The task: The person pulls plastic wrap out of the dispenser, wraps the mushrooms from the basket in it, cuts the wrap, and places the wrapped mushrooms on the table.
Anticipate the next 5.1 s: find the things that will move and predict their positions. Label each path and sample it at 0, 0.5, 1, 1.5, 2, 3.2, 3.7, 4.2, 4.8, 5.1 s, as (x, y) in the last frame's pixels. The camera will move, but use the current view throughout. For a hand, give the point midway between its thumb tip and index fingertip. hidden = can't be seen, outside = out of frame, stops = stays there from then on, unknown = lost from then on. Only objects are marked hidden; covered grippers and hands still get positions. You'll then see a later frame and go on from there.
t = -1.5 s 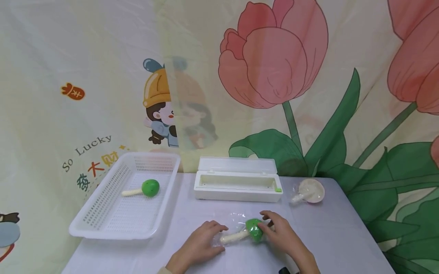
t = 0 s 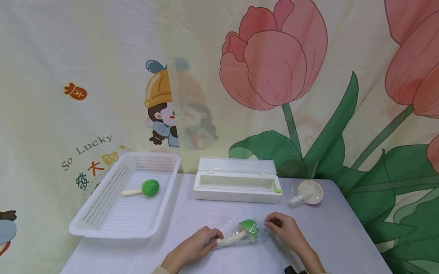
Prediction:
green-capped mushroom in plastic wrap: (242, 234) (240, 230) (240, 230) (240, 226) (241, 226) (253, 225) (270, 222) (286, 219) (301, 218) (308, 222)
left hand: (218, 243) (219, 240) (217, 239) (214, 233) (216, 235) (227, 233) (243, 230) (260, 227) (274, 229) (282, 236)
right hand: (264, 223) (259, 224) (254, 227) (255, 224) (253, 227) (269, 223) (285, 223) (301, 218) (316, 217) (325, 221)

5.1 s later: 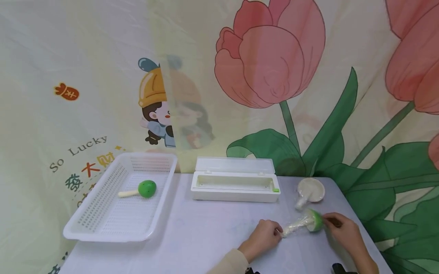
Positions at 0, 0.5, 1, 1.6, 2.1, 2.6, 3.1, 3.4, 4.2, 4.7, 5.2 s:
green-capped mushroom in plastic wrap: (307, 222) (316, 216) (321, 210) (315, 211) (328, 214) stops
left hand: (280, 236) (294, 234) (303, 233) (278, 223) (229, 192) (203, 187) (199, 187) (200, 188) (199, 185) stops
right hand: (324, 220) (334, 212) (337, 208) (321, 200) (301, 193) (294, 190) (291, 190) (289, 190) (268, 189) (262, 192) (262, 190)

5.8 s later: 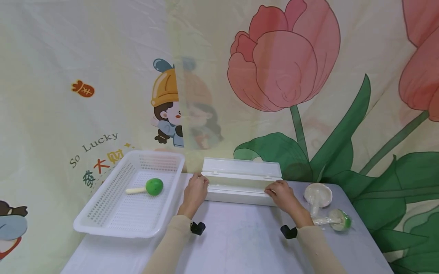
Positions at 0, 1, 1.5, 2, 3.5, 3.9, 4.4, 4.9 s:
left hand: (206, 183) (206, 180) (205, 181) (203, 187) (203, 174) (202, 179) (206, 183) (207, 181)
right hand: (265, 193) (267, 185) (268, 188) (275, 195) (283, 183) stops

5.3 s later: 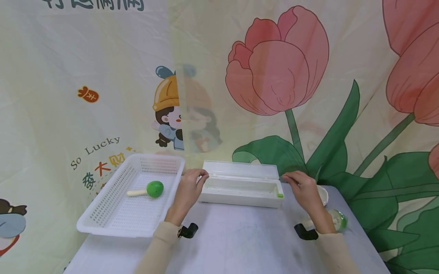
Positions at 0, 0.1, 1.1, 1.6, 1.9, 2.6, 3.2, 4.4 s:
sheet of clear plastic wrap: (244, 179) (245, 178) (247, 173) (249, 171) (249, 181) (245, 225) (241, 233) (241, 236)
left hand: (206, 176) (206, 174) (205, 167) (204, 161) (201, 178) (205, 257) (200, 271) outside
right hand: (283, 179) (284, 176) (291, 169) (297, 166) (299, 179) (284, 248) outside unknown

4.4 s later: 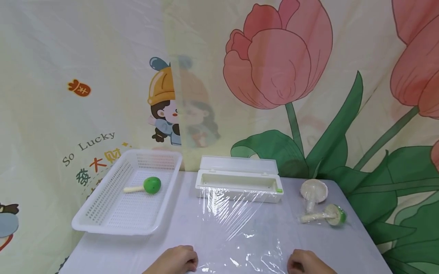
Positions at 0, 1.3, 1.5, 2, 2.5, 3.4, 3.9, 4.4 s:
green-capped mushroom: (147, 186) (147, 186) (147, 186) (147, 186) (147, 186) (150, 186) (155, 185) (153, 167)
left hand: (193, 273) (169, 191) (159, 172) (147, 169) (137, 181) (137, 191) (139, 192) (140, 179)

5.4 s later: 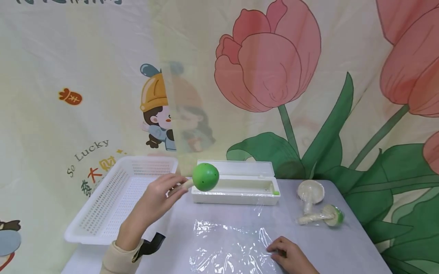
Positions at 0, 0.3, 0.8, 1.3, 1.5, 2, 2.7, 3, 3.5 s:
green-capped mushroom: (201, 178) (235, 214) (249, 245) (247, 250) (246, 251) stops
sheet of clear plastic wrap: (233, 241) (233, 241) (233, 241) (233, 241) (237, 230) (236, 232) (234, 234) (234, 234) (230, 233)
left hand: (185, 189) (218, 220) (231, 251) (230, 257) stops
right hand: (268, 257) (268, 256) (268, 256) (276, 271) outside outside (267, 255) (260, 250) (252, 248)

